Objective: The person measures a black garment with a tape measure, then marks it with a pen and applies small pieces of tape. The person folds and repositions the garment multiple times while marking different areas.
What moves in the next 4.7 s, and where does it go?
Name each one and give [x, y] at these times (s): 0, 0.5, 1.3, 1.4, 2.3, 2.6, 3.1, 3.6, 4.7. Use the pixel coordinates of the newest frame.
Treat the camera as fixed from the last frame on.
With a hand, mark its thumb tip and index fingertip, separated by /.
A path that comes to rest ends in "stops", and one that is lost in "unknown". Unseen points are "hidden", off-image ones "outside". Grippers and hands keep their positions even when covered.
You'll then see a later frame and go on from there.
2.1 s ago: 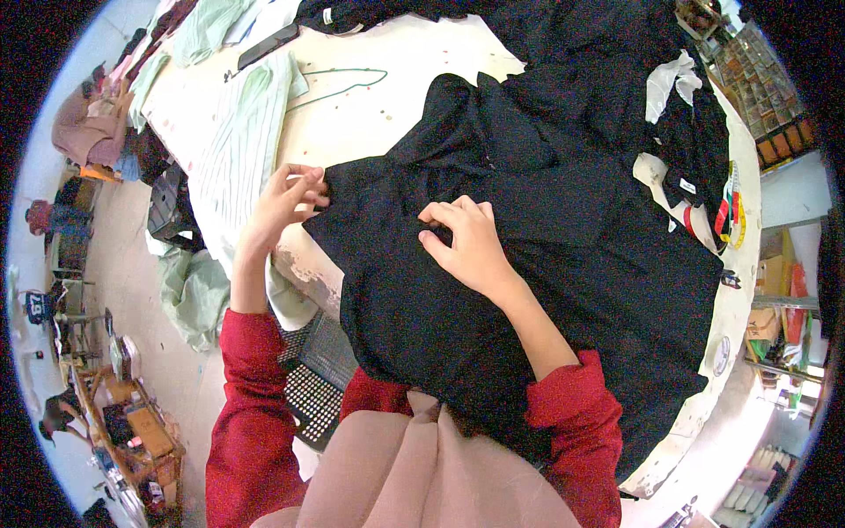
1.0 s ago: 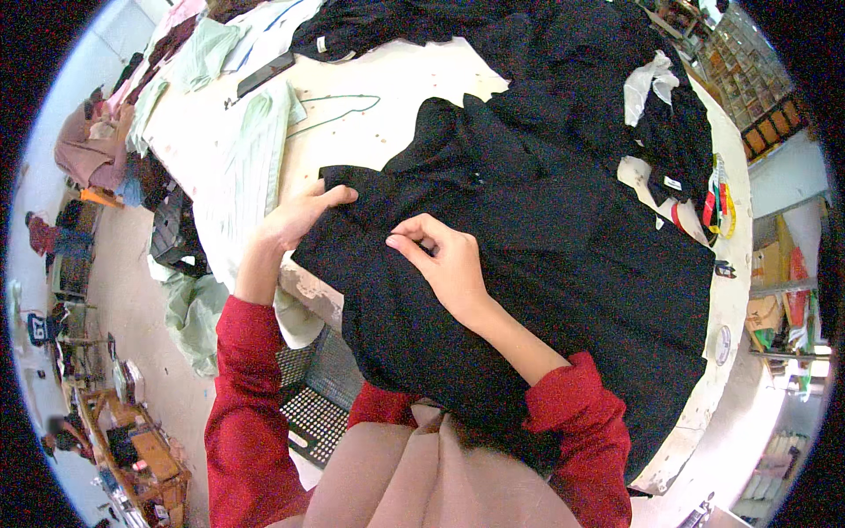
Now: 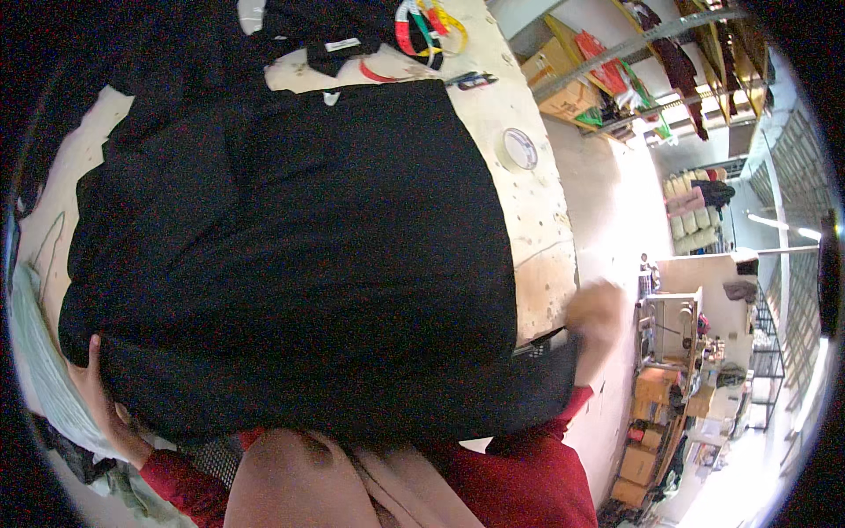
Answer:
black shirt with white flower: [304, 264] [310, 255] [279, 267] [277, 269] [239, 279] [264, 279] [251, 260] [281, 253] [210, 277]
left hand: [91, 333]/[73, 326] [88, 333]/[72, 324] [92, 332]/[74, 322] [97, 332]/[78, 319] [107, 352]/[72, 355] [121, 281]/[103, 246] [97, 319]/[89, 326] [97, 347]/[101, 353] [115, 374]/[98, 359]
right hand: [570, 314]/[558, 309] [503, 270]/[503, 265] [510, 250]/[511, 238] [512, 250]/[512, 239] [489, 269]/[510, 238] [444, 191]/[465, 154] [491, 219]/[482, 213] [487, 298]/[493, 311] [512, 274]/[514, 280]

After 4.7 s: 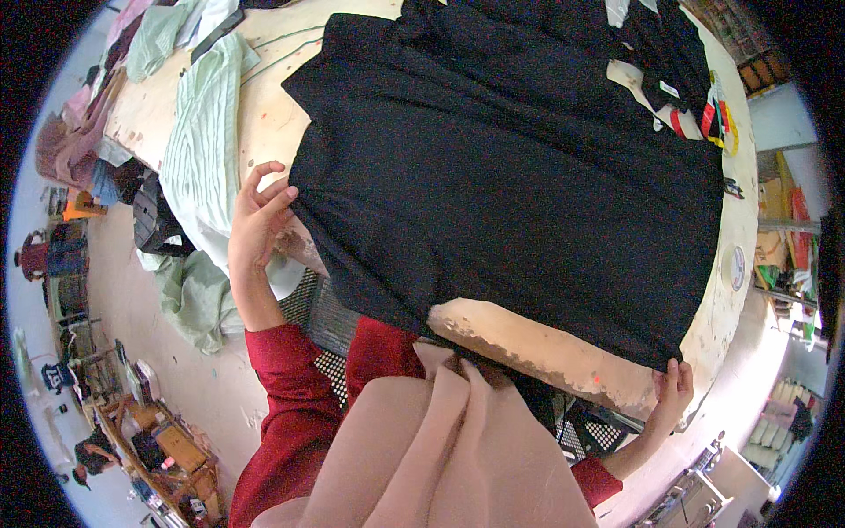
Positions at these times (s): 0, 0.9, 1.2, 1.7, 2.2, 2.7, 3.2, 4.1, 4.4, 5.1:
black shirt with white flower: [502, 185] [492, 95] [474, 141] [532, 185] [550, 153] stops
roll of masking tape: [735, 267] [735, 267] [735, 267] [735, 267] [739, 245] [623, 222] [612, 199] [613, 266] [731, 227] [727, 217]
small piece of masking tape: hidden hidden hidden hidden hidden hidden hidden [677, 194] [647, 214] [582, 254]
left hand: [295, 189]/[284, 165] [577, 136]/[591, 118] [492, 54]/[474, 41] [340, 116]/[351, 118] [463, 217]/[478, 206] [611, 242]/[608, 242] [588, 225]/[611, 194] [602, 283]/[624, 229] [549, 312]/[590, 253] [535, 315]/[562, 263]
right hand: [674, 360]/[670, 366] [426, 348]/[446, 309] [654, 360]/[660, 327] [629, 326]/[632, 307] [724, 238]/[730, 242] [664, 222]/[643, 199] [628, 243]/[638, 239] [671, 246]/[688, 207] [717, 207]/[743, 186] [571, 270]/[580, 242]

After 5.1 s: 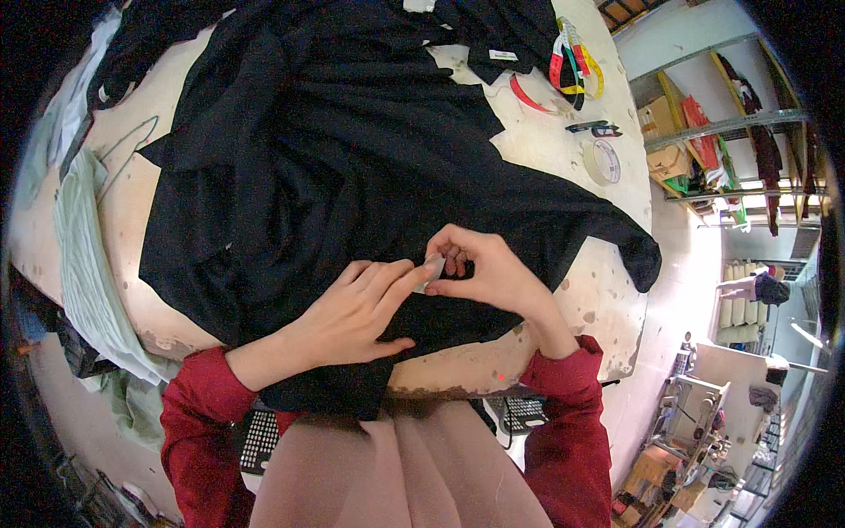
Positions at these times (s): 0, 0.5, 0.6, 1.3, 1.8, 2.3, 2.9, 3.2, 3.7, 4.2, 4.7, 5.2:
black pen: [585, 125] [585, 125] [585, 125] [586, 122] [632, 181] [605, 188] [506, 238] [531, 248] [478, 266] stops
left hand: [410, 341]/[417, 284] [407, 338]/[411, 306] [404, 338]/[409, 312] [407, 326]/[423, 308] [401, 325]/[425, 308] [394, 333]/[422, 312] [412, 315]/[433, 275] [411, 345]/[423, 289] [409, 351]/[413, 312] [409, 350]/[414, 313] [410, 351]/[416, 310] [411, 348]/[412, 305]
right hand: [431, 287]/[432, 255] [422, 273]/[431, 242] [424, 262]/[436, 216] [570, 121]/[570, 109] [699, 174]/[676, 191] [667, 170]/[607, 145] [480, 204]/[465, 191] [459, 228]/[454, 223] [405, 270]/[433, 280] stops

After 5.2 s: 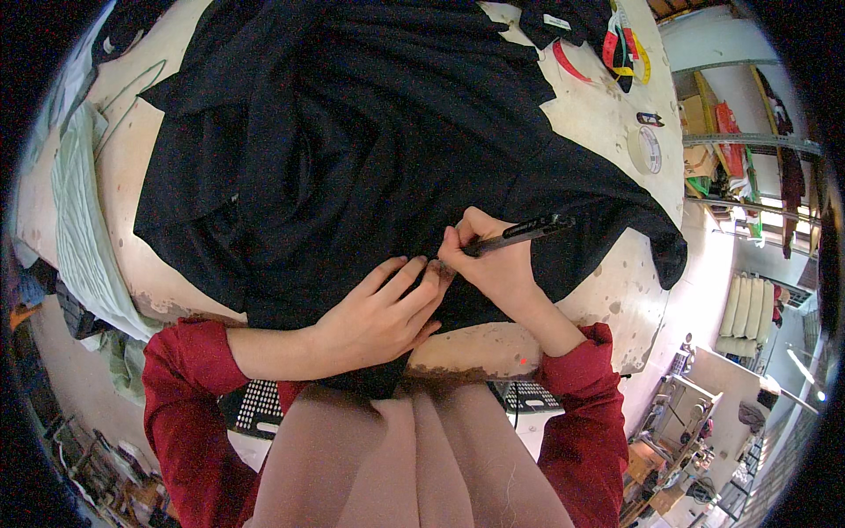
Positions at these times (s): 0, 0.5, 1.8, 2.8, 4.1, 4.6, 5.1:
black pen: [512, 238] [515, 236] [530, 224] [527, 223] [563, 205] [528, 240] [514, 241]
left hand: [433, 322]/[439, 276] [432, 323]/[439, 275] [430, 327]/[447, 275] [430, 324]/[449, 272] [429, 322]/[450, 261] [430, 322]/[451, 271] [430, 321]/[443, 281]
right hand: [439, 232]/[463, 245] [445, 228]/[466, 244] [452, 220]/[472, 238] [456, 213]/[478, 230] [502, 175]/[510, 203] [444, 236]/[470, 248] [443, 238]/[471, 251]

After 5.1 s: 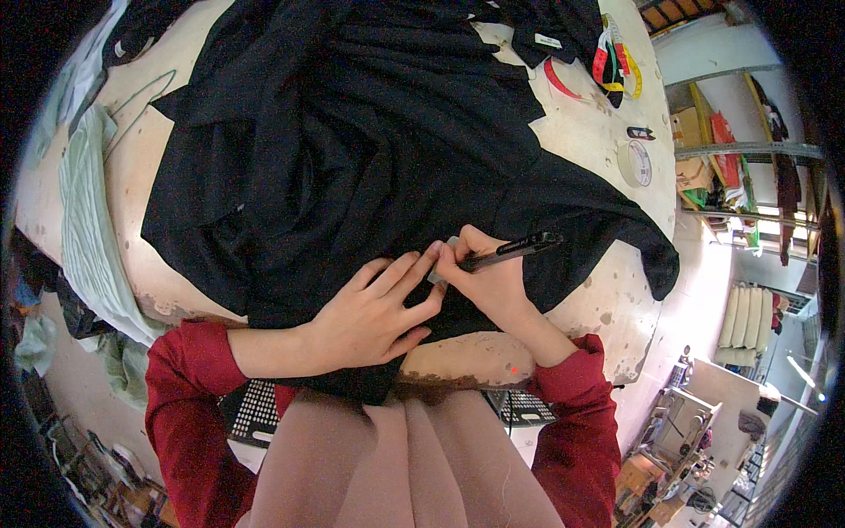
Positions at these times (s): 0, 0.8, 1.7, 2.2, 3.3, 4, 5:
black shirt with white flower: [364, 178] [364, 178] [364, 178] [364, 178] [390, 135] [381, 208] [441, 240]
black pen: [504, 253] [508, 251] [514, 245] [633, 167] [675, 186] [644, 168] [641, 176]
left hand: [423, 330]/[436, 291] [422, 329]/[442, 287] [422, 329]/[442, 288] [429, 323]/[446, 283] [521, 256]/[532, 225] [216, 269]/[221, 256] [380, 75]/[363, 83]
right hand: [436, 250]/[463, 263] [443, 243]/[469, 262] [448, 238]/[470, 253] [616, 174]/[621, 152] [705, 199]/[686, 201] [639, 175]/[636, 163] [698, 326]/[689, 325]

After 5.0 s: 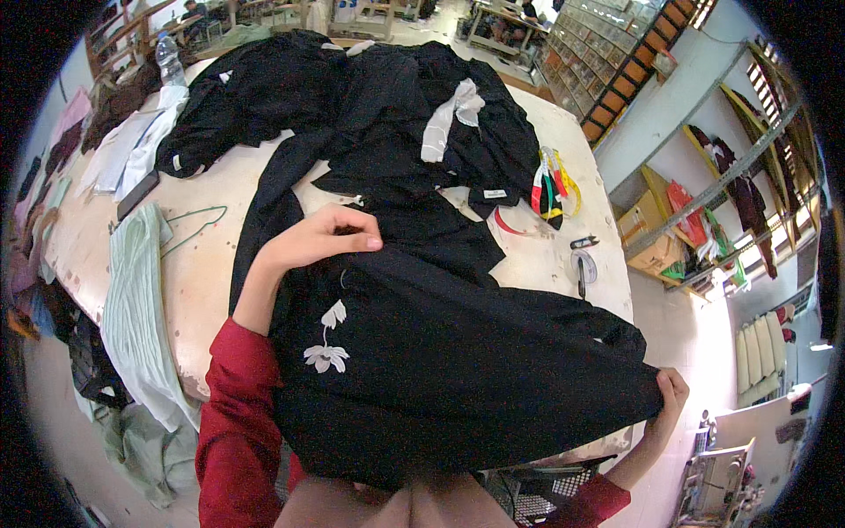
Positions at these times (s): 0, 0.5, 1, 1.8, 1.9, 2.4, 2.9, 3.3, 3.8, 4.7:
black shirt with white flower: [422, 350] [419, 352] [427, 343] [434, 372] [421, 384] [442, 347] [413, 285] [415, 324] [409, 324] [418, 329]
left hand: [379, 247]/[370, 251] [366, 239]/[355, 247] [326, 188]/[330, 180] [478, 331]/[498, 291] [499, 364]/[513, 337] [460, 311]/[452, 307] [498, 373]/[515, 335] [404, 204]/[400, 210] [367, 170]/[365, 168] [382, 193]/[383, 169]
right hand: [659, 373]/[653, 377] [649, 377]/[644, 379] [633, 397]/[639, 397] [536, 367]/[532, 356] [516, 369]/[516, 358] [552, 364]/[564, 362] [499, 371]/[509, 365] [505, 362]/[515, 347] [566, 360]/[568, 350] [598, 373]/[588, 369]

